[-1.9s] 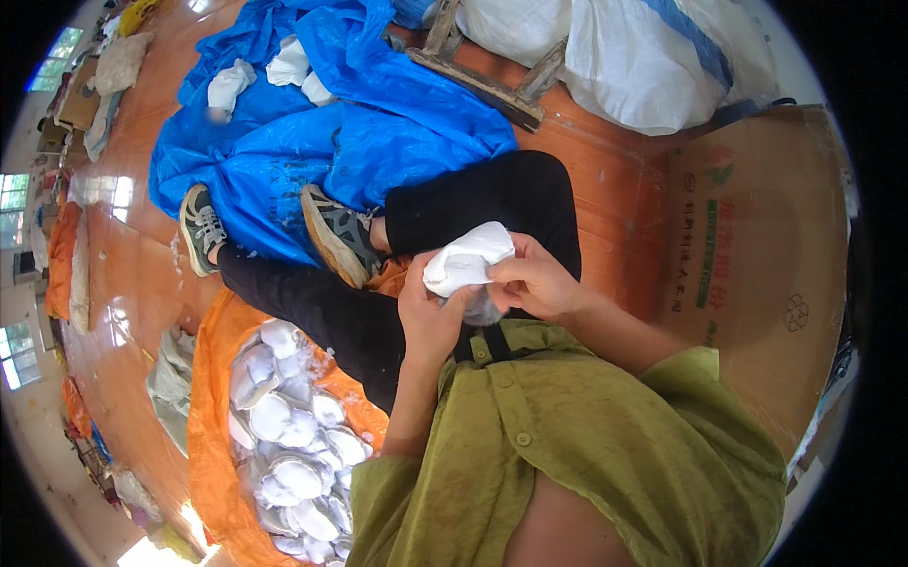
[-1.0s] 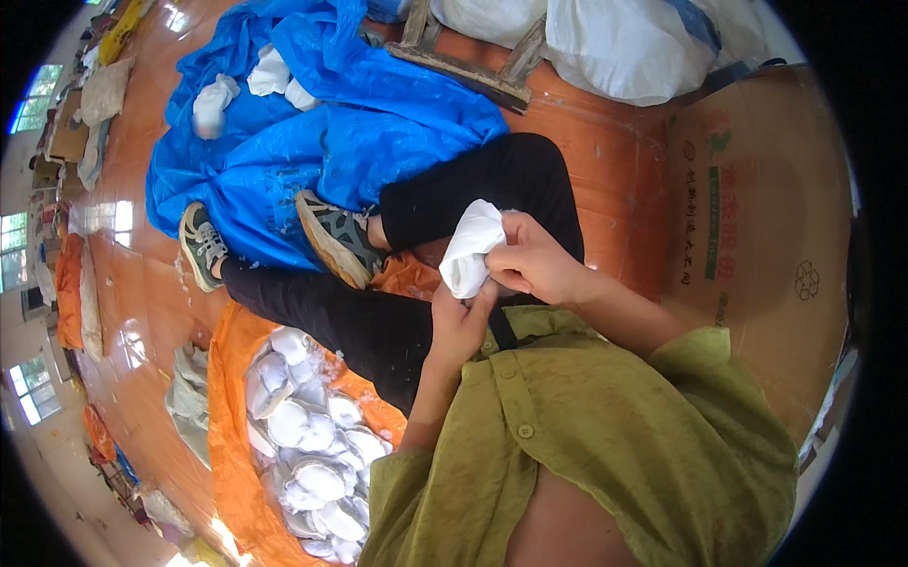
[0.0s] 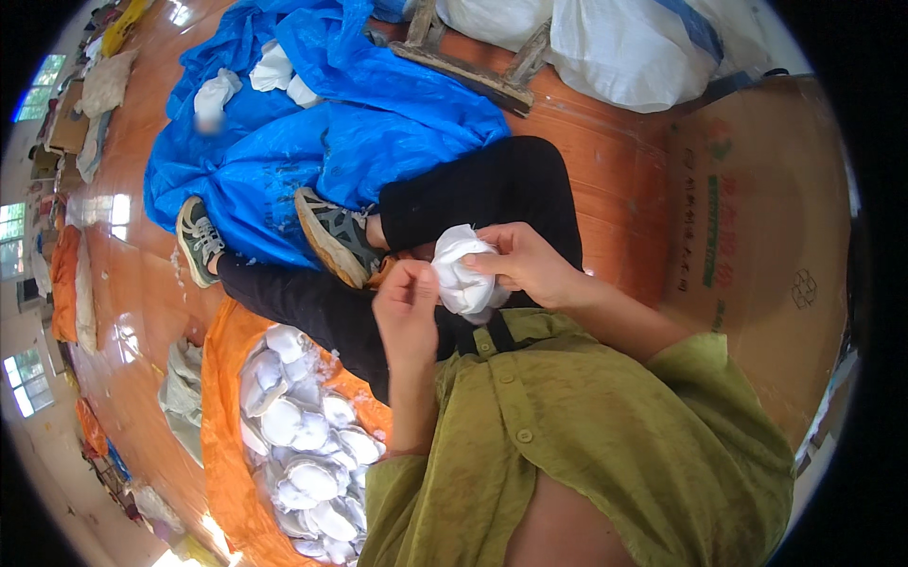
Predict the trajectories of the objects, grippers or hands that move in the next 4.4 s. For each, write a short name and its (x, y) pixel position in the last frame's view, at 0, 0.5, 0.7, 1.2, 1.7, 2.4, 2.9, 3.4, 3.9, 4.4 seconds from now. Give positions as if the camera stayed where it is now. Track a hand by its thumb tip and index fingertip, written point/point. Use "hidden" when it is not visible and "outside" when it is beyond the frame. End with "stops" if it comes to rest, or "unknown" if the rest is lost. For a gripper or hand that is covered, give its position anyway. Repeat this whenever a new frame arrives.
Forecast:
white and grey plush toy skin: (465, 271) (477, 284) (476, 280) (459, 243) (459, 297) (478, 278) (441, 266) (435, 261) (425, 249) (432, 252)
left hand: (425, 267)/(430, 279) (93, 481)/(37, 323) (185, 333)/(184, 213) (208, 262)/(238, 204) (428, 223)/(455, 254) (448, 253)/(444, 261) (379, 256)/(397, 251) (355, 232)/(387, 220) (406, 235)/(399, 222) (382, 236)/(405, 216)
right hand: (464, 263)/(450, 256) (470, 275)/(455, 264) (470, 274)/(455, 261) (475, 258)/(463, 233) (458, 289)/(445, 271) (461, 233)/(474, 242) (473, 289)/(455, 240) (477, 273)/(459, 262) (472, 290)/(453, 242) (454, 273)/(456, 253)

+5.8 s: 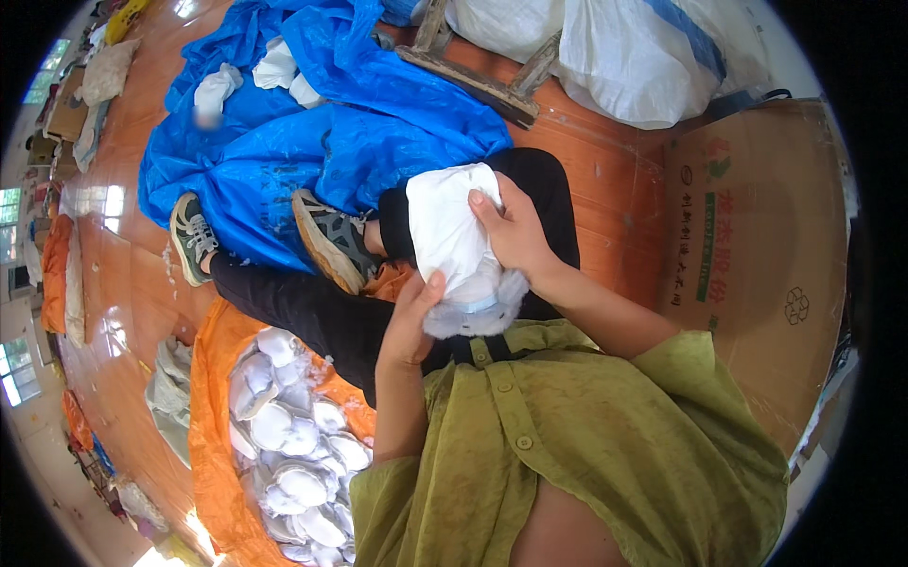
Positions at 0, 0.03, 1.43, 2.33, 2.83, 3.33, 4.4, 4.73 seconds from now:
white and grey plush toy skin: (461, 248) (459, 248) (231, 91) stops
white and grey plush toy skin: hidden hidden hidden (279, 418) (287, 417) (423, 264) (421, 278) (432, 278)
left hand: (422, 263)/(446, 248) (434, 267)/(454, 254) (220, 213)/(239, 203) (318, 418)/(278, 441) (279, 422)/(288, 417) (406, 320)/(409, 308) (388, 297)/(409, 272) (399, 290)/(414, 272)
right hand: (468, 195)/(466, 191) (466, 195)/(465, 190) (511, 205)/(505, 212) (466, 227)/(465, 240) (463, 239)/(462, 251) (443, 242)/(431, 234) (468, 263)/(449, 260) (464, 265)/(473, 272)

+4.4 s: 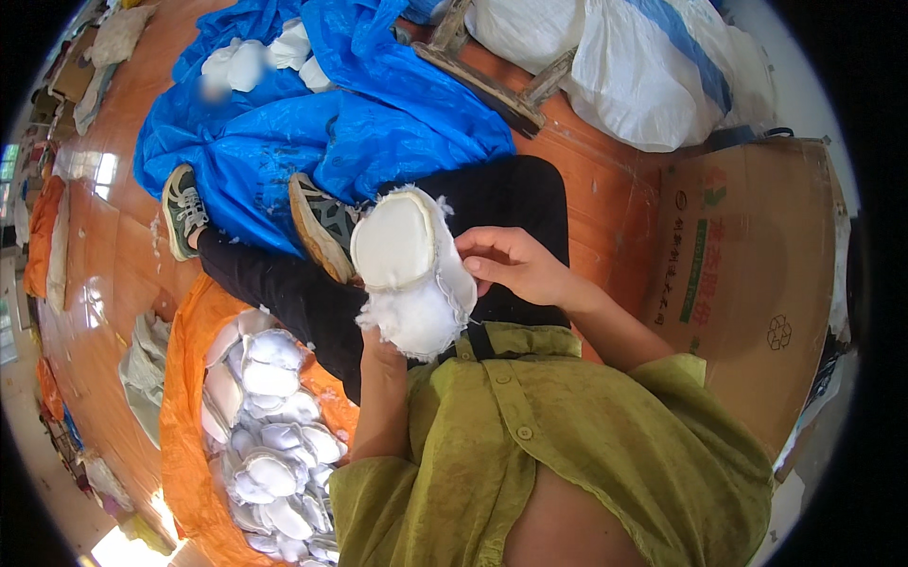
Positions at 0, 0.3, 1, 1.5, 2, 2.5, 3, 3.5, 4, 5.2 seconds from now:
white and grey plush toy skin: (414, 272) (424, 274) (461, 249) (463, 251) (459, 271) (461, 275) (451, 254) (472, 243) (470, 254) (462, 338)
left hand: (378, 289)/(401, 267) (388, 284)/(406, 267) (461, 286)/(454, 278) (457, 281)/(449, 288) (467, 304)/(458, 287) (467, 300)/(463, 282) (454, 284)/(439, 251) (456, 273)/(449, 282) (467, 276)/(450, 244) (445, 330)/(449, 309)
right hand: (466, 261)/(447, 256) (461, 263)/(469, 270) (462, 276)/(467, 279) (459, 287)/(472, 288) (484, 301)/(494, 291) (488, 294)/(494, 286) (480, 290)/(488, 280) (483, 263)/(490, 245) (480, 279)/(488, 245) (468, 347)/(473, 336)

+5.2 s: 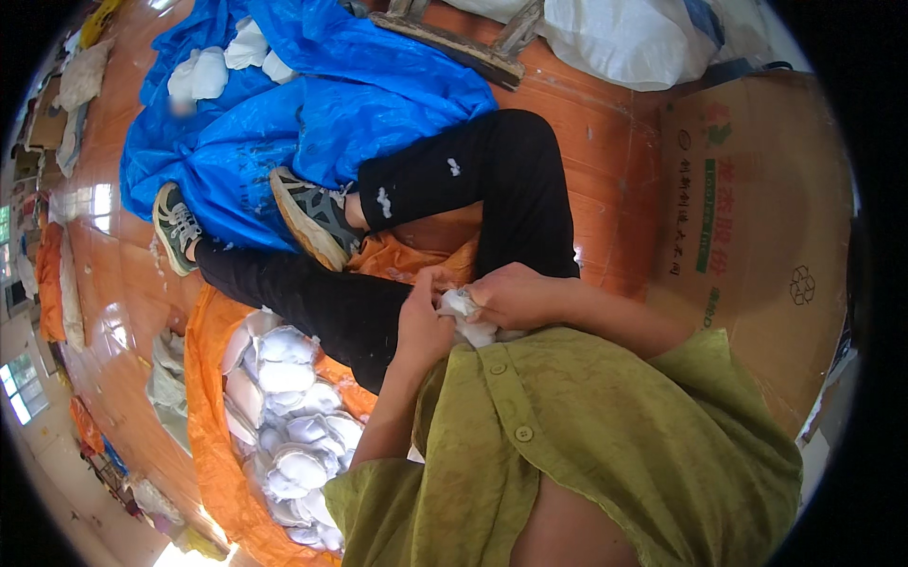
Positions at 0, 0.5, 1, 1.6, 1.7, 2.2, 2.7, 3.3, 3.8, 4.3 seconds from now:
white and grey plush toy skin: (465, 312) (464, 323) (465, 295) (472, 295) (470, 296) (473, 308) (474, 309) (480, 293) (497, 268) (503, 272)
left hand: (447, 306)/(447, 284) (456, 320)/(459, 301) (459, 299)/(441, 272) (454, 303)/(454, 285) (451, 300)/(452, 282) (464, 307)/(469, 290) (461, 281)/(476, 285) (475, 260)/(487, 263) (483, 255)/(486, 251) (483, 256)/(489, 257)
right hand: (472, 321)/(477, 309) (467, 323)/(484, 311) (465, 302)/(483, 280) (482, 293)/(478, 283) (481, 291)/(477, 285) (467, 303)/(478, 292) (472, 291)/(482, 280) (486, 280)/(478, 282) (494, 237)/(496, 244) (497, 267)/(499, 252)

